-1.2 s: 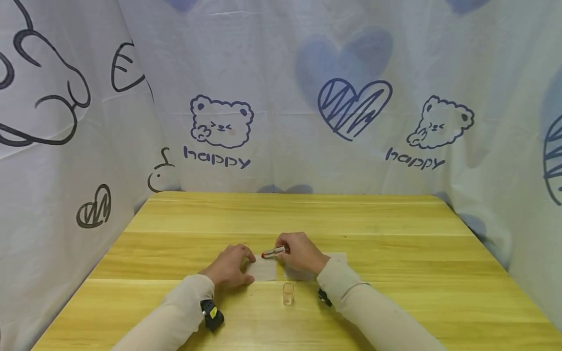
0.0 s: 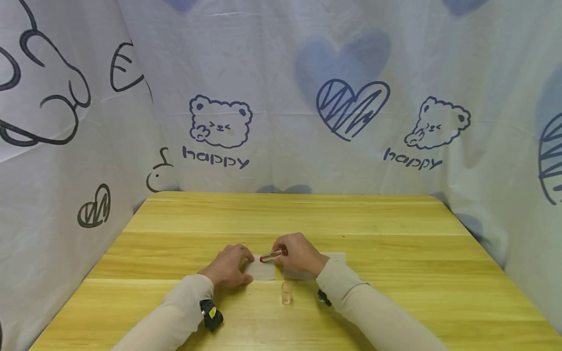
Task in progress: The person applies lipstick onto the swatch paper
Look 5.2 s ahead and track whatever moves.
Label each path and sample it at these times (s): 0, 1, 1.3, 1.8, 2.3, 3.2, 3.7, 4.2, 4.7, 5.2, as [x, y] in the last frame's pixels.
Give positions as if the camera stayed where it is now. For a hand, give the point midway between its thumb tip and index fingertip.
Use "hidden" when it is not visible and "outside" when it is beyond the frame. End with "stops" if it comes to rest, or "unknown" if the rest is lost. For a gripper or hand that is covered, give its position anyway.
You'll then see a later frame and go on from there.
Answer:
red lipstick in silver tube: [274, 254] [273, 262] [274, 264] [272, 270] [273, 270] [280, 258] [291, 250] [304, 248] [310, 250] [311, 250]
left hand: [253, 266] [253, 266] [253, 266] [254, 266] [254, 266] [257, 262] [265, 257] [275, 256] [285, 257] [291, 258]
right hand: [272, 251] [272, 259] [272, 261] [272, 265] [272, 266] [279, 255] [290, 247] [302, 245] [307, 247] [309, 247]

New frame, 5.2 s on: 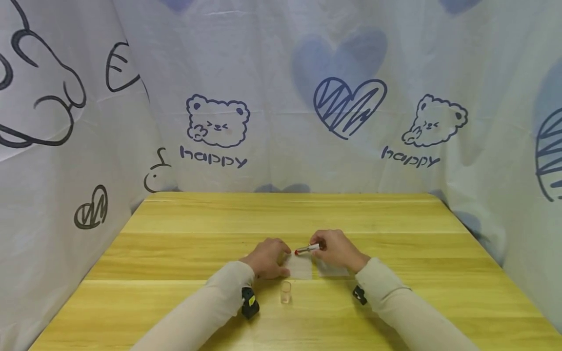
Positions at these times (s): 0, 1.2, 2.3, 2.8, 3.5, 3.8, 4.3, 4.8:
red lipstick in silver tube: [309, 249] [308, 249] [311, 255] [311, 258] [311, 261] [311, 263] [312, 266] [313, 267]
right hand: [307, 246] [306, 247] [308, 252] [309, 255] [309, 258] [309, 259] stops

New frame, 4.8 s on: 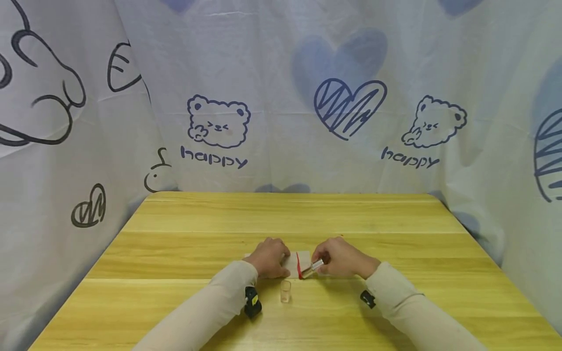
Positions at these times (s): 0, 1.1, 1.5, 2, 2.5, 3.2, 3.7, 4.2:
red lipstick in silver tube: [313, 267] [315, 265] [319, 261] [324, 255] [329, 252] [339, 251] stops
left hand: [288, 260] [288, 261] [288, 260] [292, 256] [301, 256] [310, 256] [316, 258] [317, 260]
right hand: [311, 263] [315, 260] [318, 256] [321, 251] [326, 249] [334, 248] stops

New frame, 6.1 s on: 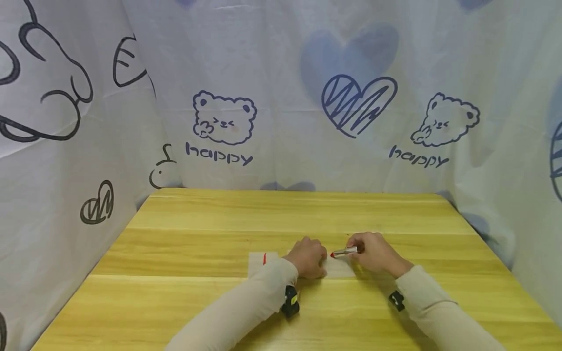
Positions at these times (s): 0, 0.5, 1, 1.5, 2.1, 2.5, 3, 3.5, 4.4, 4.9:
red lipstick in silver tube: [346, 252] [347, 254] [348, 255] [349, 257] [351, 262] [352, 264] [354, 266] [353, 266] [354, 260] [345, 248]
left hand: [322, 263] [323, 263] [322, 263] [322, 263] [322, 263] [323, 263] [322, 263] [322, 263] [321, 258] [317, 240]
right hand: [342, 248] [344, 249] [344, 252] [345, 254] [346, 257] [348, 259] [349, 261] [349, 261] [350, 256] [344, 245]

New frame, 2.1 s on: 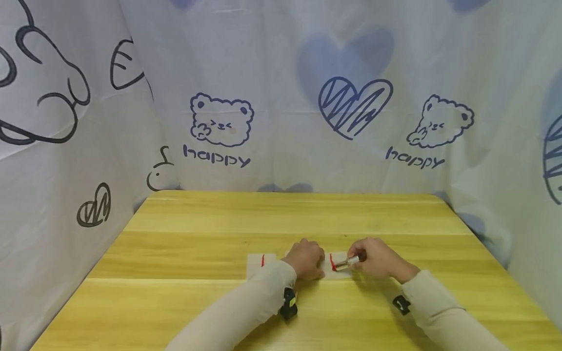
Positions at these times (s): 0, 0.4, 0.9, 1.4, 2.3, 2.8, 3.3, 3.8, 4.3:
red lipstick in silver tube: [349, 262] [349, 264] [351, 267] [350, 267] [352, 261] [343, 248] [329, 243] [312, 247] [302, 249]
left hand: [320, 264] [321, 264] [320, 264] [320, 264] [319, 259] [315, 241] [305, 239] [303, 245] [296, 244]
right hand: [344, 258] [346, 260] [346, 262] [347, 262] [347, 257] [341, 246] [329, 241] [311, 244] [304, 244]

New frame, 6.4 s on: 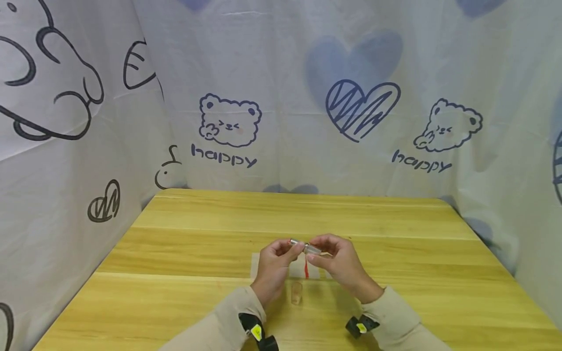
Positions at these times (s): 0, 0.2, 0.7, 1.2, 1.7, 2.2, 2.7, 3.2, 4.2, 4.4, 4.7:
red lipstick in silver tube: [307, 248] [308, 248] [309, 248] [311, 248] [317, 247] [321, 252] [322, 259] [321, 267] [318, 281] stops
left hand: [298, 240] [298, 240] [300, 239] [302, 239] [299, 240] [298, 255] [297, 274] [296, 281] stops
right hand: [304, 246] [304, 246] [305, 247] [307, 247] [313, 247] [317, 251] [318, 258] [319, 265] [316, 276] stops

